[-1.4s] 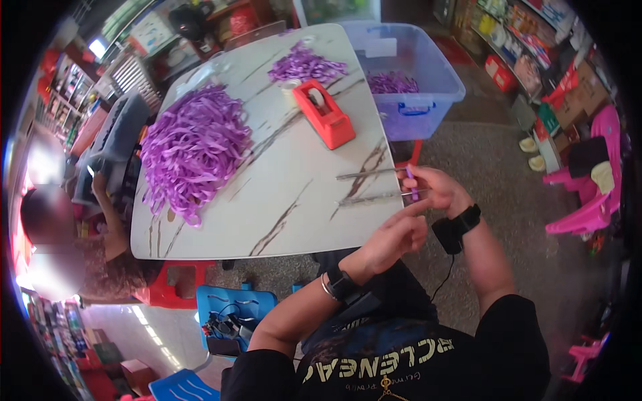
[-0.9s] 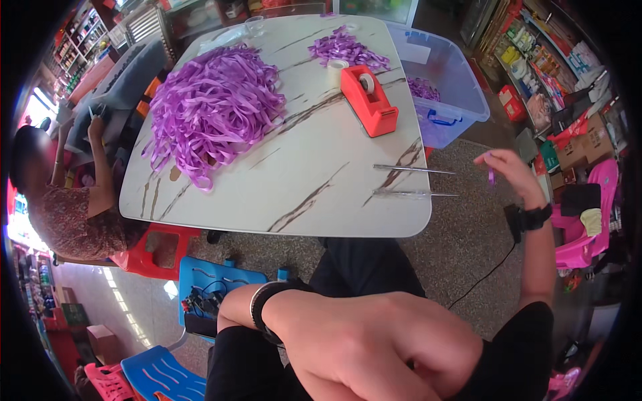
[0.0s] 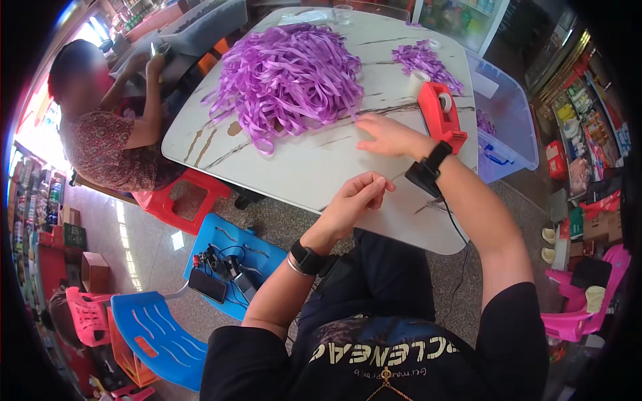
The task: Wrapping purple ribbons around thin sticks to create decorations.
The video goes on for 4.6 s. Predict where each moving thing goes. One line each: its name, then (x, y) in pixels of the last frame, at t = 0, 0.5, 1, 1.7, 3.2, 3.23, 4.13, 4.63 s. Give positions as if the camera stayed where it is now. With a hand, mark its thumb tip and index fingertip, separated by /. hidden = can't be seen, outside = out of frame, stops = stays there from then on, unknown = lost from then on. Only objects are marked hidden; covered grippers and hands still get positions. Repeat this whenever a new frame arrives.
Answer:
long purple ribbon: (354, 116) (391, 188) (400, 198) (447, 241) (506, 239) (506, 240) (474, 243) (472, 249)
left hand: (382, 179)/(392, 190) (384, 184)/(384, 170) (390, 156)/(368, 139) (454, 232)/(452, 224) (499, 245)/(501, 248) (500, 244)/(502, 248) (462, 225)/(453, 241) (434, 240)/(425, 250)
right hand: (359, 147)/(357, 134) (429, 255)/(424, 247) (430, 273)/(425, 266) (464, 227)/(464, 211) (489, 260)/(486, 248) (487, 260)/(482, 250) (489, 273)/(489, 269) (506, 268)/(510, 260)

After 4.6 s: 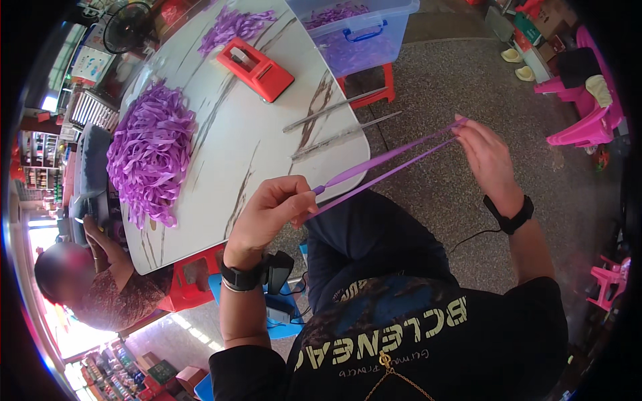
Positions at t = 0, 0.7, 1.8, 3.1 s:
long purple ribbon: (383, 159) (387, 150) (388, 192) (411, 173)
left hand: (311, 194)/(312, 211) (332, 172)/(334, 163) (386, 179)/(385, 188) (400, 157)/(400, 171)
right hand: (461, 139)/(459, 127) (485, 145)/(493, 124) (405, 181)/(409, 181) (422, 149)/(420, 174)

